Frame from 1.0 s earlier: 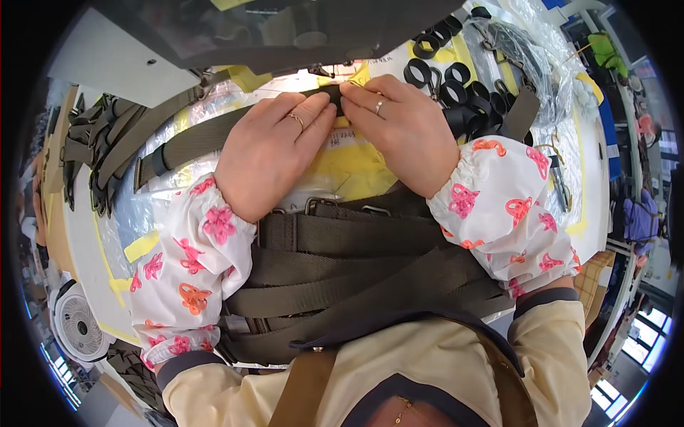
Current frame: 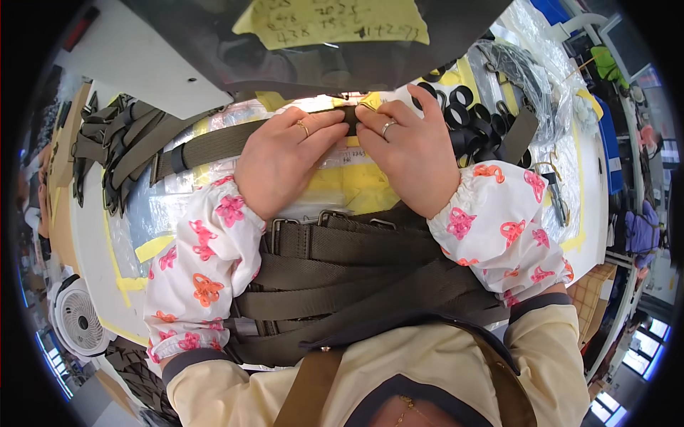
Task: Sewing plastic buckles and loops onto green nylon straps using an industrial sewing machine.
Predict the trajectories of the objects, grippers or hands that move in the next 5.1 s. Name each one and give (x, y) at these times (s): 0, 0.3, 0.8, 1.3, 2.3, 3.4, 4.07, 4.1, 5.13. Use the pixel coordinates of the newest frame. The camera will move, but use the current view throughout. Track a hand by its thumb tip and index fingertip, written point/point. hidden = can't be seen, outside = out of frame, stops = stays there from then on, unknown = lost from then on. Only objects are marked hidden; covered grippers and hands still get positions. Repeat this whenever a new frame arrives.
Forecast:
green nylon strap with metal hook: (231, 140) (223, 134) (222, 137) (223, 109) (222, 137) (252, 113) (266, 126) stops
bundle of green straps with hooks: (126, 139) (126, 139) (126, 139) (126, 139) (126, 139) (83, 140) (100, 124) (104, 119) (110, 133)
metal thread snips: (558, 202) (558, 202) (558, 202) (558, 202) (558, 202) (558, 202) (555, 193) (562, 202) (311, 117)
left hand: (326, 150)/(341, 129) (319, 138)/(335, 121) (311, 133)/(329, 118) (297, 111)/(323, 97) (315, 145)/(329, 133) (185, 117)/(186, 101) (157, 123)/(158, 101) (161, 119)/(160, 97) (100, 150)/(97, 126)
right hand: (381, 147)/(366, 130) (381, 141)/(369, 127) (387, 137)/(369, 124) (384, 117)/(370, 106) (387, 148)/(368, 127) (367, 121)/(353, 107) (558, 215)/(561, 202) (565, 217)/(568, 204) (319, 137)/(327, 123)

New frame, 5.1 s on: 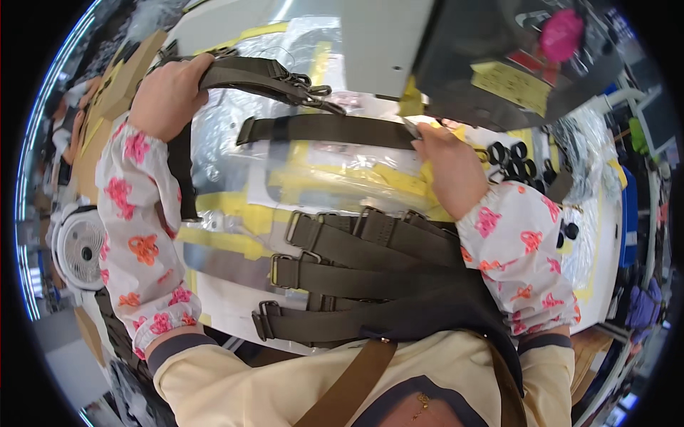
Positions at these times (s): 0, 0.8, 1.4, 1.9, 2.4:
green nylon strap with metal hook: (342, 129) (342, 129) (342, 129) (361, 124) (256, 119)
bundle of green straps with hooks: (219, 73) (152, 109) (190, 72) stops
metal thread snips: (415, 131) (605, 230) hidden hidden hidden
left hand: (190, 88)/(196, 64) (147, 118)/(149, 107) (261, 94)/(260, 67) (355, 127)/(375, 101) (175, 124)/(194, 101)
right hand: (412, 150)/(421, 141) (597, 239)/(609, 226) (504, 189)/(503, 170) (471, 141)/(458, 127) (338, 160)/(336, 152)

